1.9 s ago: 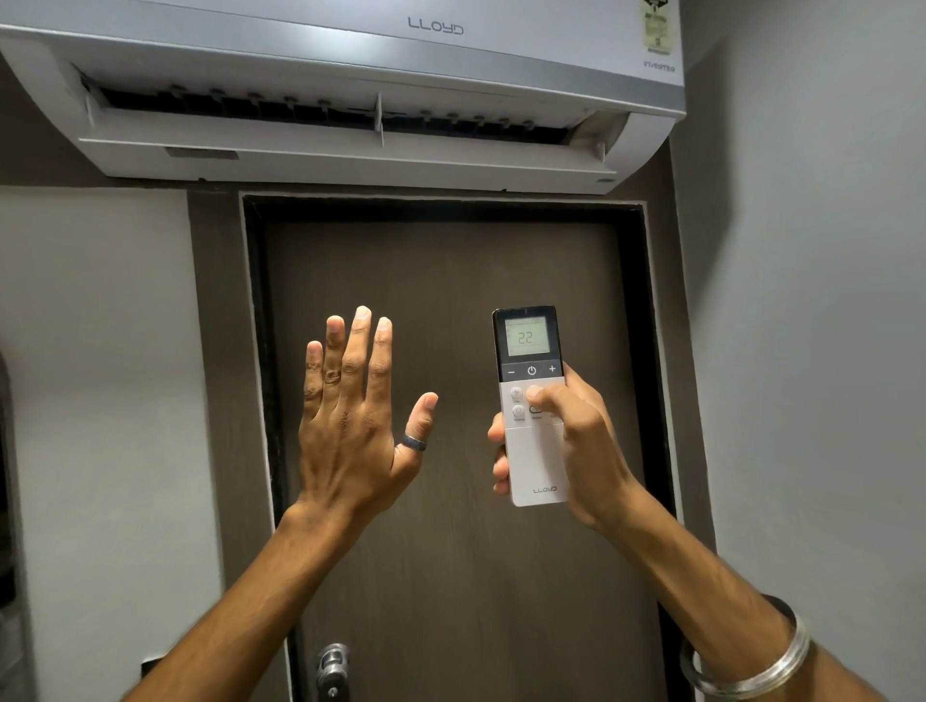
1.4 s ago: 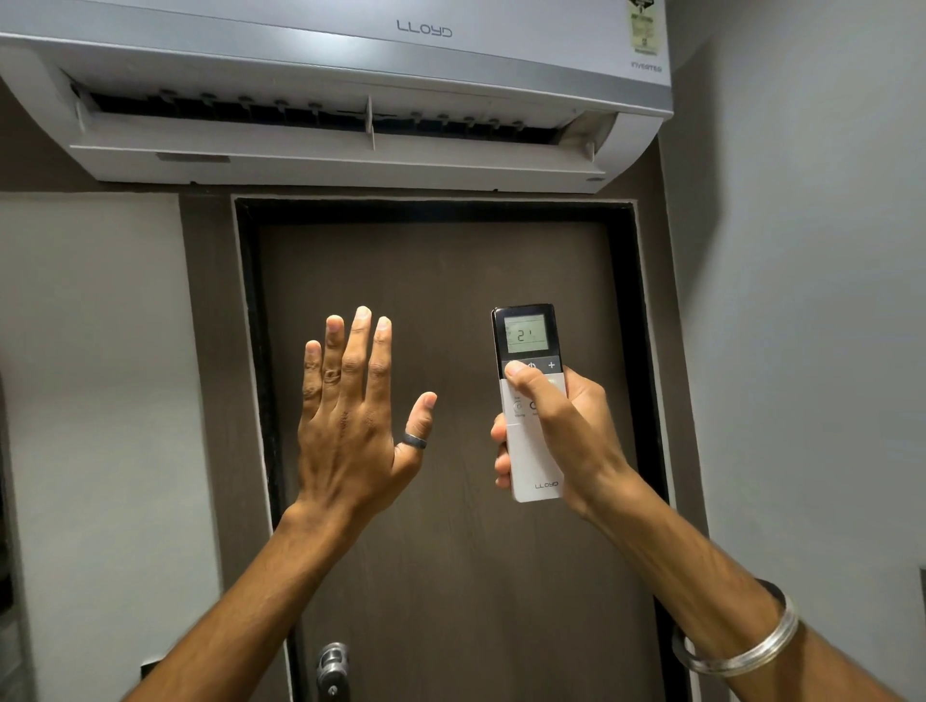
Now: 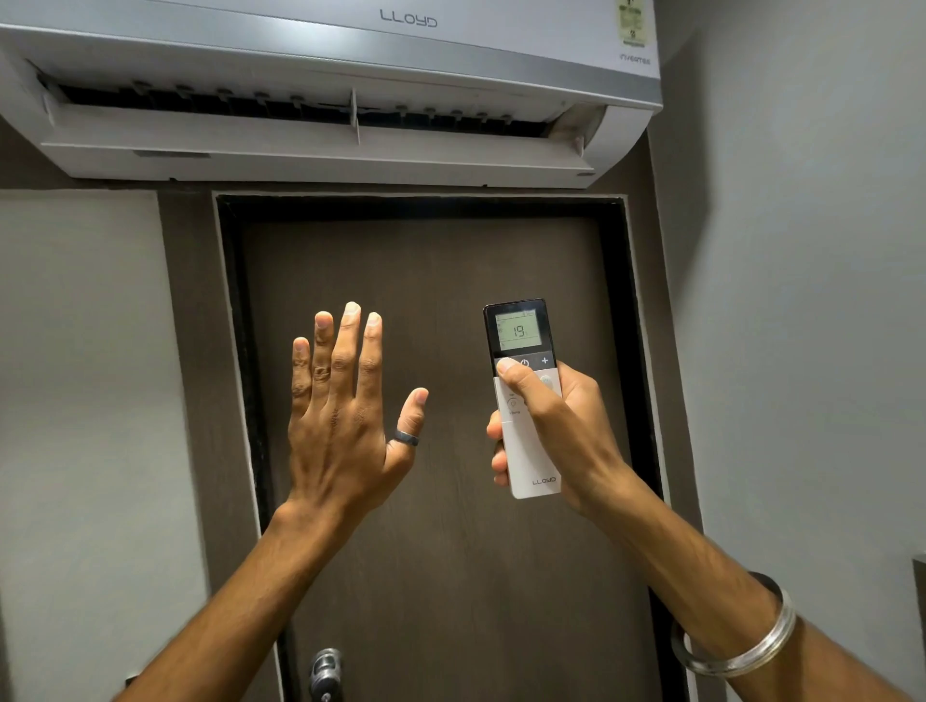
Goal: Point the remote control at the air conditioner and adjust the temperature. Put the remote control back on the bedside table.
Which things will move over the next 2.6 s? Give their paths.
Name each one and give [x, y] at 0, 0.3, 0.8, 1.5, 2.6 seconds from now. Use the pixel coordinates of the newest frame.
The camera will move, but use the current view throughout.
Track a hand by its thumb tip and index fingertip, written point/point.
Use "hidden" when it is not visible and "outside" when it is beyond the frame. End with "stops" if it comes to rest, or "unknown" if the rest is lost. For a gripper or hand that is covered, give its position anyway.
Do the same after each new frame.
white and black air conditioner remote: [527, 398] [526, 396] [531, 389] [550, 408] outside
left hand: [414, 385]/[361, 314] [415, 385]/[360, 314] [409, 381]/[356, 310] [434, 406]/[380, 336] outside
right hand: [501, 360]/[509, 388] [501, 358]/[508, 385] [507, 349]/[514, 378] [505, 402]/[552, 377] outside

